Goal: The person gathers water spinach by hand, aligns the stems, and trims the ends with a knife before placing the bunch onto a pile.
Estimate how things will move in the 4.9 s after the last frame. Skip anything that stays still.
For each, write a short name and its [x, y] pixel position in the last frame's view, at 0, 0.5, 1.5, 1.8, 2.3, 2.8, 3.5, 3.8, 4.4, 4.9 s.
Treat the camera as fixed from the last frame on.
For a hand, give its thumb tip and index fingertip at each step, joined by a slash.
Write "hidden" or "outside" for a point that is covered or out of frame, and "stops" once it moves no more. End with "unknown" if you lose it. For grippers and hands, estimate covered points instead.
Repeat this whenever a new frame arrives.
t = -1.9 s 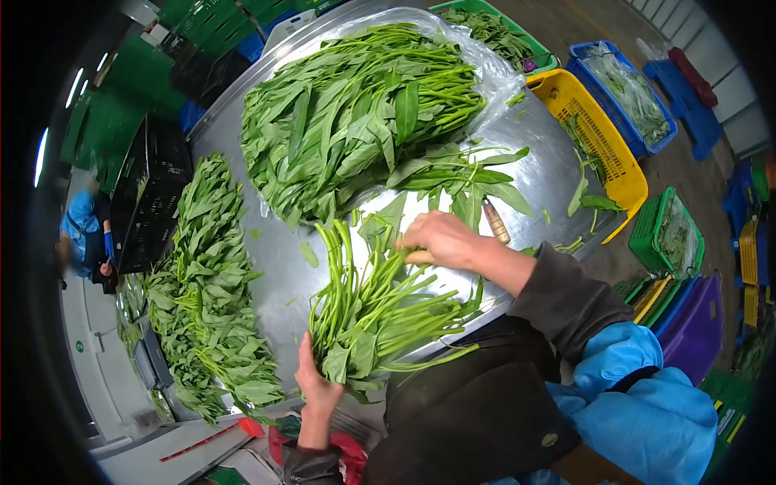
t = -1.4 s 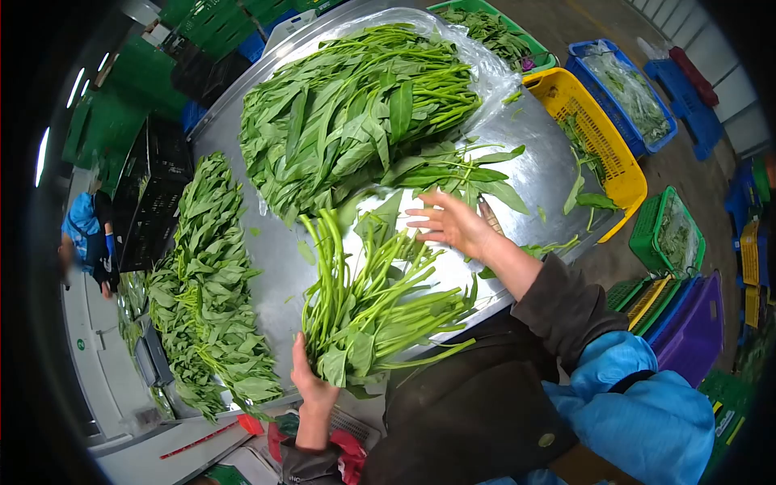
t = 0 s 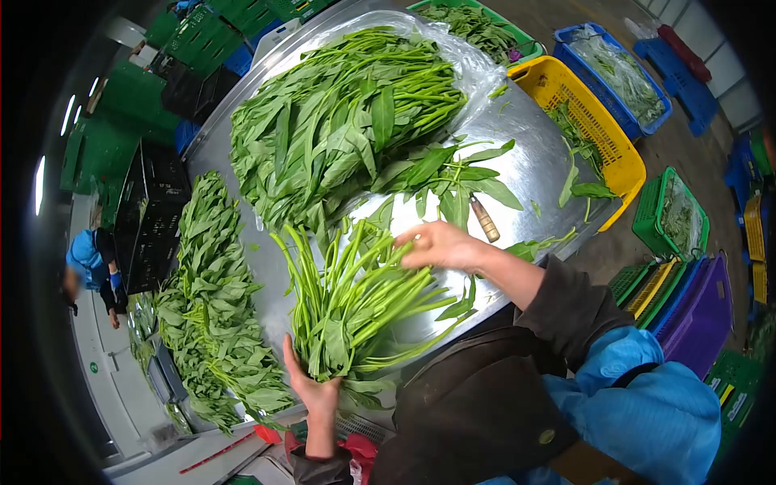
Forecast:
bunch of water spinach: [346, 309] [335, 316] [340, 310] [334, 312] [337, 322] [344, 324] [336, 324] [339, 319] stops
right hand: [404, 268]/[399, 249] [363, 306]/[349, 290] [432, 210]/[442, 186] [412, 277]/[394, 221] [379, 302]/[359, 290] [388, 236]/[385, 244] [420, 179]/[415, 194] [386, 266]/[386, 264] [396, 283]/[385, 260] [380, 250]/[380, 255]

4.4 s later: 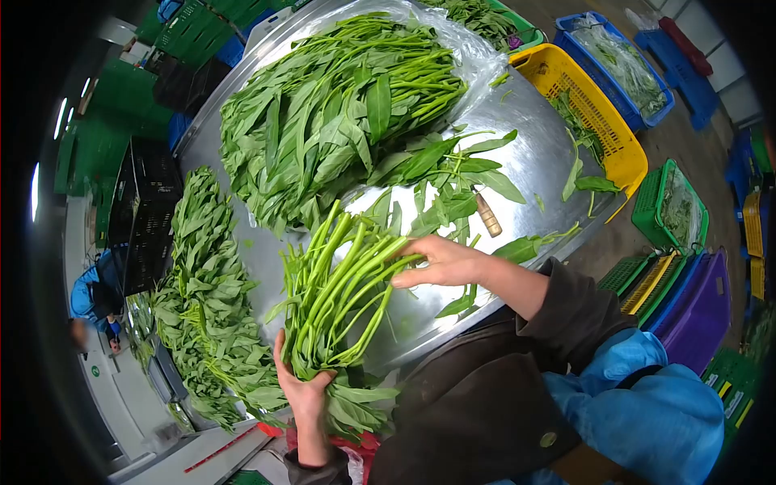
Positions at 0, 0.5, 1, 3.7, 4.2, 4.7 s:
bunch of water spinach: [333, 315] [333, 319] [332, 327] [312, 342] [313, 339] [308, 344]
left hand: [334, 372]/[284, 330] [337, 370]/[288, 330] [331, 377]/[300, 352] unknown
right hand: [396, 286]/[384, 260] [378, 250]/[378, 254] [457, 166]/[467, 142] [333, 256]/[338, 272] [351, 240]/[355, 260] [429, 176]/[439, 167]

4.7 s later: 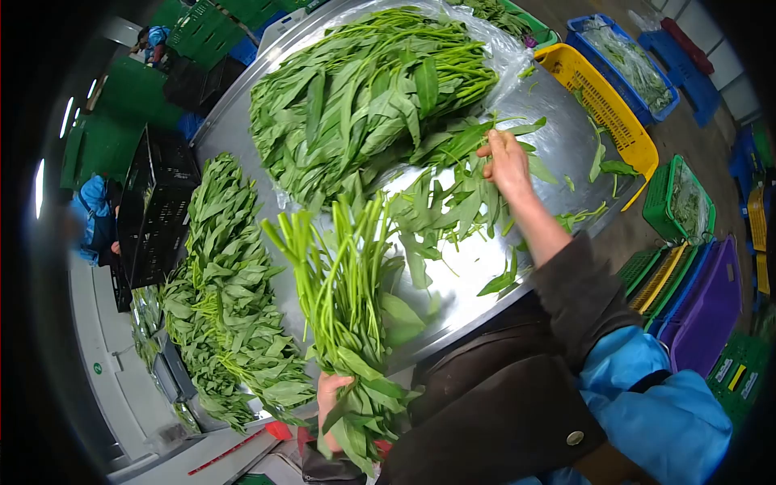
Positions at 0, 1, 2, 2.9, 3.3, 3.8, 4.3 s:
bunch of water spinach: [346, 325] [266, 358] [338, 303] [328, 310] [330, 308] [330, 312] [321, 319]
pile of loose spinach leaves: [458, 188] [482, 161] [495, 165] [487, 166] stops
left hand: [347, 378]/[342, 349] [296, 416]/[286, 387] [335, 357]/[313, 319] [343, 308]/[317, 296] [342, 307]/[317, 295] [346, 302]/[314, 295] [348, 314]/[328, 298]
right hand: [478, 149]/[484, 143] [458, 236]/[456, 228] [458, 232]/[443, 214] [378, 285]/[386, 281] [378, 289]/[380, 282] [456, 250]/[459, 241] [382, 305]/[369, 298]

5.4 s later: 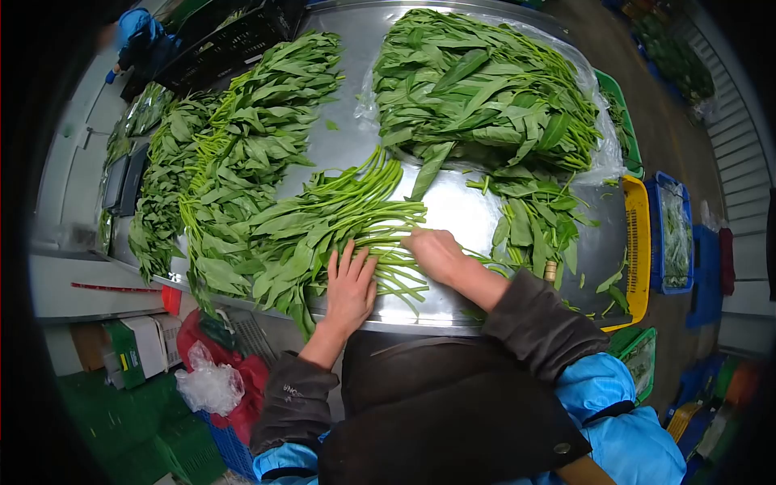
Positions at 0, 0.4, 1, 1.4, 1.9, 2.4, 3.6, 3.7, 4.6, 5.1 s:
bunch of water spinach: [330, 236] [337, 231] [338, 230] [328, 230] [322, 221] hidden [320, 215] [321, 219] [325, 230] [332, 231]
left hand: [372, 281]/[375, 259] [370, 277]/[371, 249] [374, 294]/[364, 264] [368, 309]/[358, 289] [338, 257]/[320, 229] unknown
right hand: [414, 251]/[407, 248] [399, 250]/[397, 244] [474, 253]/[471, 253] [435, 228]/[431, 221] [369, 228]/[366, 218] [419, 222]/[422, 226] [363, 169]/[362, 155] [349, 165]/[352, 150] [354, 166]/[359, 167] [468, 211]/[463, 202]

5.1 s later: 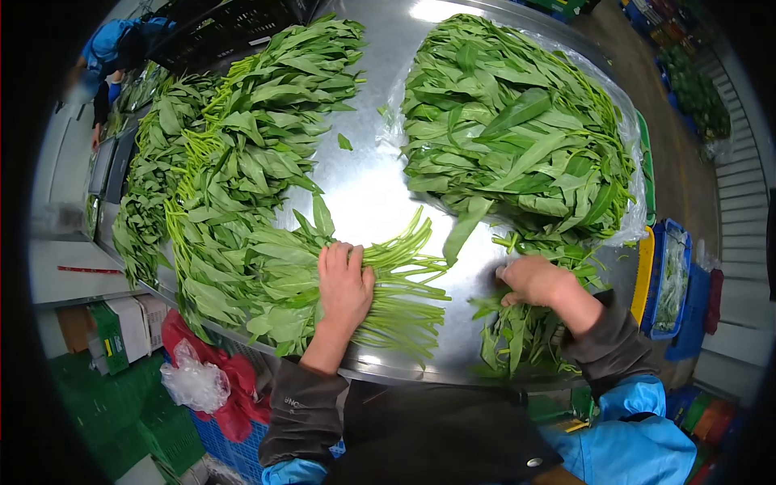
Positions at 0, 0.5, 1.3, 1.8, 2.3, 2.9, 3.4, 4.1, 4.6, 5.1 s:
bunch of water spinach: [342, 285] [342, 282] [345, 282] [354, 283] [333, 293] [332, 305] [362, 318] [343, 318] [307, 289] [351, 292]
left hand: [365, 269]/[361, 248] [368, 284]/[367, 249] [367, 291]/[367, 246] [355, 311]/[351, 276] [379, 350]/[387, 341] [370, 353]/[360, 333] [388, 384]/[391, 365] [313, 425]/[301, 405] [347, 365]/[340, 354] [392, 361]/[395, 342]
right hand: [494, 279]/[489, 266] [398, 268]/[388, 264] [449, 264]/[450, 266] [453, 284]/[446, 263] [380, 249]/[391, 231] [377, 349]/[381, 320] [405, 375]/[402, 354] [467, 344]/[464, 321] [385, 343]/[386, 331] [400, 343]/[404, 332]

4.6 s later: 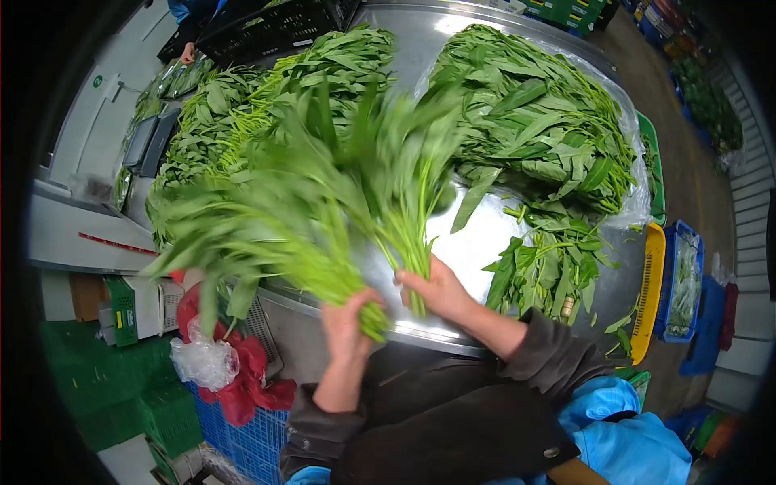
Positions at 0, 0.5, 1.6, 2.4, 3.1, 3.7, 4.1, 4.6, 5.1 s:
bunch of water spinach: [339, 218] [375, 240] [370, 243] [378, 242] [363, 228] [364, 215] [364, 215] [363, 221] [368, 223]
left hand: [366, 293]/[360, 286] [407, 307]/[412, 293] [392, 287]/[415, 282] [412, 300]/[426, 288] [430, 295]/[419, 284] [445, 306]/[423, 286] [446, 301]/[421, 279] [442, 295]/[417, 274] [437, 295]/[421, 280]
right hand: [402, 274]/[404, 267] [416, 290]/[420, 287] [411, 311]/[404, 299] [498, 250]/[497, 226] [349, 278]/[329, 267] [381, 249]/[370, 211] [388, 258]/[374, 248] [381, 265]/[372, 249] [395, 290]/[385, 275]

